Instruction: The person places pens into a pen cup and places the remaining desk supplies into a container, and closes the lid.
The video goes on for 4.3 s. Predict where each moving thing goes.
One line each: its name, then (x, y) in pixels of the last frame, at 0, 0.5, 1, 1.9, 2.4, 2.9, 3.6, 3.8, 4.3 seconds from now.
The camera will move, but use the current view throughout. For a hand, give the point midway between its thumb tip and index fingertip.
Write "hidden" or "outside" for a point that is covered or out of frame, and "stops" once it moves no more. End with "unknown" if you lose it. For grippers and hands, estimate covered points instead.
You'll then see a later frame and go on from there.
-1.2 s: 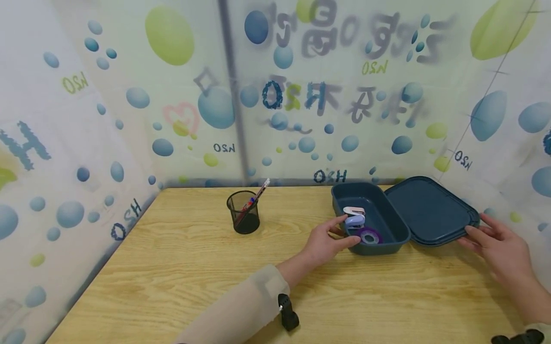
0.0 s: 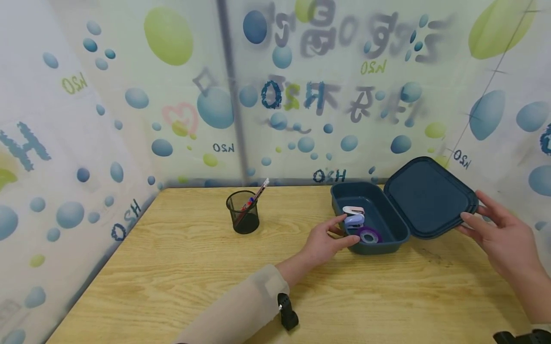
dark blue container lid: (430, 197) (422, 192) (408, 190) (379, 193) (371, 197) (371, 201) (370, 209) stops
left hand: (347, 226) (348, 226) (347, 226) (347, 226) (340, 207) (346, 193) (341, 202) (340, 204) (340, 209)
right hand: (466, 201) (454, 197) (431, 196) (386, 213) (372, 222) (362, 230) (395, 216) (399, 221) (399, 224)

